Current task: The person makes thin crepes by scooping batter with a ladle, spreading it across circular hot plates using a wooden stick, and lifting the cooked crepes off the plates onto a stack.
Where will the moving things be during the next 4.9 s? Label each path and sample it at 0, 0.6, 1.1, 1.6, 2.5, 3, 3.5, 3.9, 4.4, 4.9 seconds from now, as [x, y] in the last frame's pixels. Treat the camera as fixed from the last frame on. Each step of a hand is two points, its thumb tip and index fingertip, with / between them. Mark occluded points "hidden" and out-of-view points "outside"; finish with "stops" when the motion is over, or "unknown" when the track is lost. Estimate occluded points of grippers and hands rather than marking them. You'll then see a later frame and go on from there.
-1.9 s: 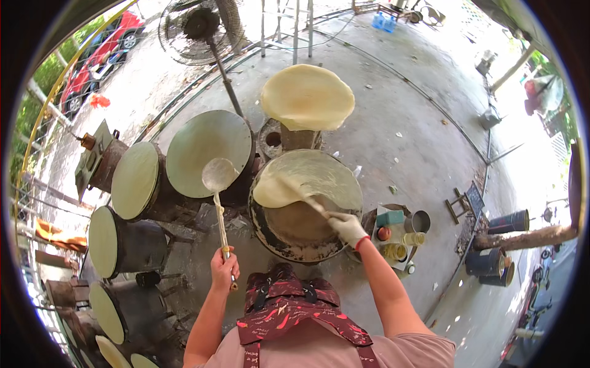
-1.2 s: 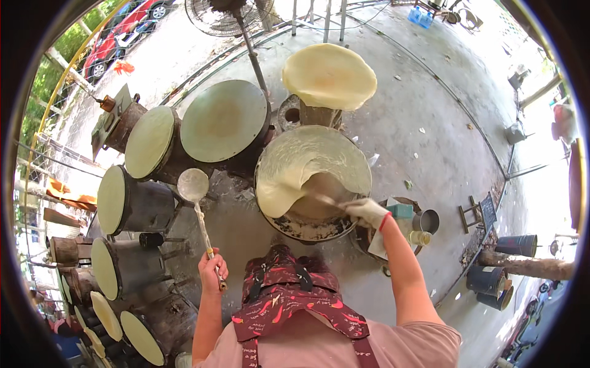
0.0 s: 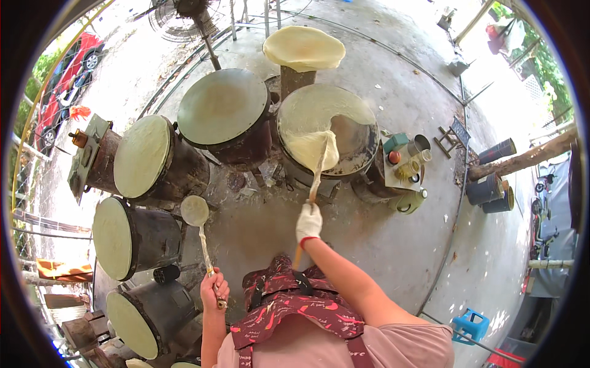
long-handled metal ladle: [203, 239] [226, 236] [300, 208] [319, 195] [314, 194] [322, 201] [325, 163] [337, 149] [262, 106] [230, 90]
flat wooden spreading stick: [313, 191] [339, 192] [367, 174] [360, 192] [373, 157] [352, 143] [370, 167] [383, 162] [338, 137] [262, 115]
left hand: [214, 274]/[217, 268] [236, 274]/[239, 266] [308, 254]/[310, 245] [331, 242]/[331, 233] [320, 233]/[321, 228] [331, 232]/[331, 229] [343, 191]/[338, 191] [348, 193]/[350, 190] [273, 141]/[275, 138] [223, 114]/[222, 112]
right hand: [306, 201]/[308, 199] [334, 198]/[331, 199] [372, 190]/[370, 189] [376, 198]/[372, 197] [373, 161]/[371, 155] [366, 152]/[360, 150] [375, 180]/[370, 175] [382, 165]/[378, 158] [344, 151]/[341, 143] [262, 128]/[268, 123]

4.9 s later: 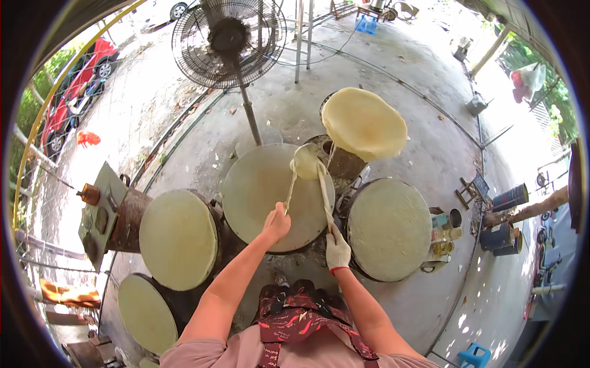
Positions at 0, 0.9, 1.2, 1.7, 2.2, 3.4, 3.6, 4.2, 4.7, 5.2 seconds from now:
long-handled metal ladle: [293, 182] [244, 176] [236, 189] [207, 214] [179, 260] [183, 305] [176, 311] [179, 321] [214, 320] [254, 310]
flat wooden spreading stick: [329, 216] [289, 192] [283, 192] [283, 200] [297, 182] [313, 251] [244, 261] [282, 262] [296, 269] [323, 229]
left hand: [286, 215]/[283, 210] [223, 214]/[227, 196] [210, 228]/[216, 211] [210, 262]/[204, 248] [213, 289]/[209, 282] [210, 333]/[208, 325] [198, 341]/[198, 334] [198, 351]/[199, 343] [235, 350]/[234, 344] [272, 342]/[275, 336]
right hand: [330, 234]/[334, 225] [296, 205]/[297, 201] [292, 201]/[292, 195] [298, 203]/[294, 202] [301, 189]/[298, 190] [311, 253]/[307, 251] [252, 266]/[249, 264] [275, 269]/[275, 266] [298, 277]/[297, 276] [326, 243]/[326, 242]

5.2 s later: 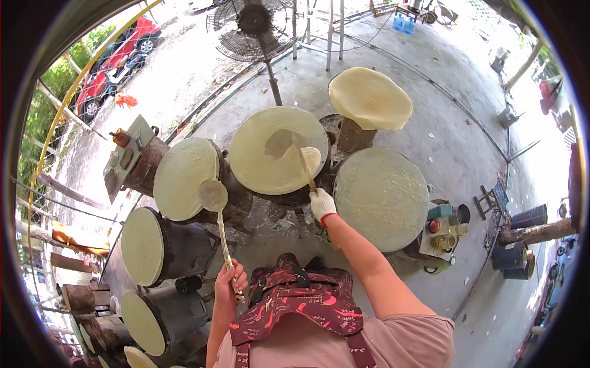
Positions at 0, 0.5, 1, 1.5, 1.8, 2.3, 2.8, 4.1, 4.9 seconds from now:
long-handled metal ladle: [222, 230] [213, 218] [204, 223] [227, 216] [239, 220] [241, 200] [234, 188] [133, 315] [138, 306]
flat wooden spreading stick: [312, 184] [324, 167] [307, 180] [317, 167] [319, 151] [299, 180] [316, 184] [152, 217] [162, 196]
thin round crepe: [142, 247] [142, 247] [142, 247] [142, 247] [142, 247] [142, 247] [142, 247] [142, 251] [143, 231]
left hand: [230, 268]/[235, 263] [220, 257]/[224, 252] [211, 255]/[213, 251] [232, 251]/[233, 247] [241, 252]/[243, 249] [252, 226]/[250, 229] [241, 222]/[242, 223] [143, 324]/[143, 322] [147, 317]/[147, 313]
right hand: [312, 197]/[313, 198] [320, 172]/[325, 165] [309, 183]/[311, 177] [317, 174]/[319, 167] [316, 161]/[316, 156] [312, 187]/[309, 183] [313, 193]/[311, 185] [153, 225]/[158, 222] [160, 199]/[162, 200]

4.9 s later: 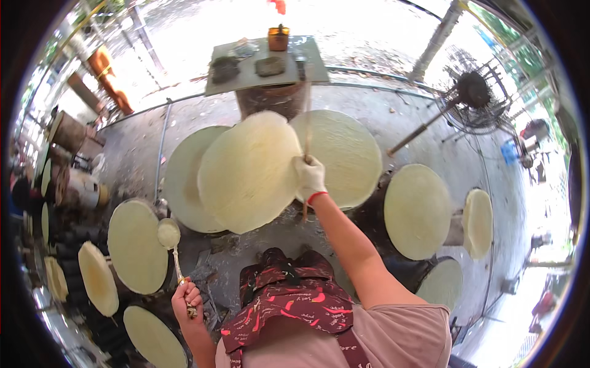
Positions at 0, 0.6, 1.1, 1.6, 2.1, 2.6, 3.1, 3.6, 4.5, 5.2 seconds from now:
long-handled metal ladle: [176, 259] [229, 230] [207, 242] [201, 246] [186, 259] [155, 327] outside outside [187, 336] [211, 352]
flat wooden spreading stick: [307, 158] [388, 162] [388, 162] [383, 164] [305, 109] [79, 189] [63, 293] [109, 298] [213, 356] [242, 364]
thin round crepe: [249, 172] [338, 161] [334, 162] [331, 161] [291, 164] [130, 251] [85, 293] [99, 280] stops
thin round crepe: [339, 158] hidden hidden hidden [293, 167] [141, 241] hidden hidden hidden hidden
left hand: [183, 282]/[187, 277] [229, 258]/[235, 254] [209, 265]/[216, 261] [202, 268]/[209, 263] [191, 282]/[196, 278] [173, 339]/[173, 334] outside outside [203, 352]/[209, 352] [227, 366]/[231, 364]
right hand: [303, 159]/[301, 161] [382, 168]/[385, 170] [384, 167]/[385, 168] [374, 161]/[374, 165] [301, 127]/[304, 127] [94, 209]/[100, 203] [63, 283]/[63, 279] [108, 291]/[110, 289] [203, 330]/[200, 321] [244, 188]/[238, 189]

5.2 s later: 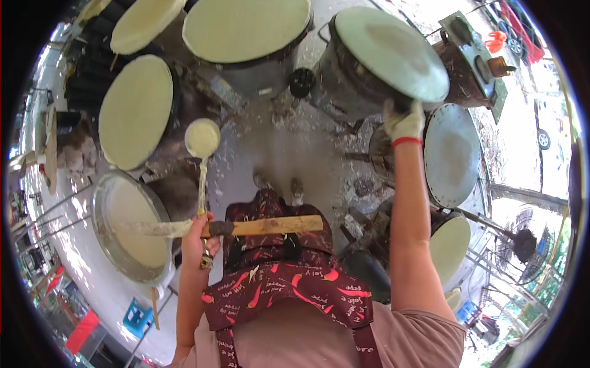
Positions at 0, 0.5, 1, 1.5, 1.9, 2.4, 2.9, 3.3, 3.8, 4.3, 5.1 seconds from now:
long-handled metal ladle: [202, 182] [224, 198] [222, 192] [216, 177] [235, 160] [259, 164] [263, 184] [267, 183] [264, 181] [244, 179] [154, 261]
flat wooden spreading stick: [223, 228] [246, 239] [247, 235] [239, 224] [250, 215] [274, 216] [275, 227] [280, 226] [279, 224] [263, 228] [143, 218]
round metal hot plate: [389, 55] [406, 35] [387, 61] [380, 63] [386, 61] stops
left hand: [202, 215]/[209, 217] [225, 228]/[232, 230] [225, 227]/[231, 227] [218, 213]/[224, 215] [231, 202]/[238, 202] [253, 199]/[261, 198] [261, 213]/[264, 212] [265, 212]/[268, 211] [264, 211]/[268, 210] [249, 216]/[252, 212] [170, 269]/[172, 269]
right hand: [419, 98]/[408, 91] [455, 69]/[446, 64] [409, 108]/[395, 101] [392, 119]/[377, 112] [361, 162]/[351, 163] [362, 208]/[358, 212] [392, 174]/[390, 173] [389, 175]/[387, 169] [389, 173]/[386, 168] [312, 187]/[303, 187] [143, 216]/[147, 208]

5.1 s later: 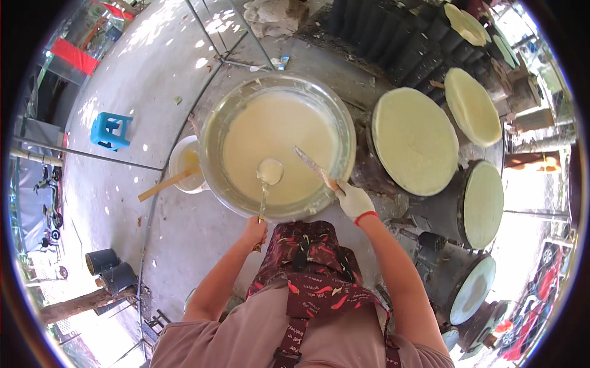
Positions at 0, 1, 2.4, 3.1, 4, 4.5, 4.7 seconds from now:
long-handled metal ladle: [264, 195] [293, 104] [428, 363] [444, 355] [461, 340] [468, 332] [465, 332]
flat wooden spreading stick: [332, 184] [369, 152] [398, 367] outside [428, 356] [419, 367] [430, 357]
left hand: [268, 222]/[267, 223] [284, 156]/[279, 156] [427, 350]/[429, 350] [451, 337]/[452, 338] [462, 326]/[464, 328] [456, 331]/[457, 329] [452, 333]/[453, 330]
right hand: [342, 189]/[343, 185] [379, 168]/[371, 152] [397, 365]/[394, 366] [406, 363]/[404, 364] [424, 359]/[423, 357] [417, 367]/[417, 365] [426, 362]/[426, 359]

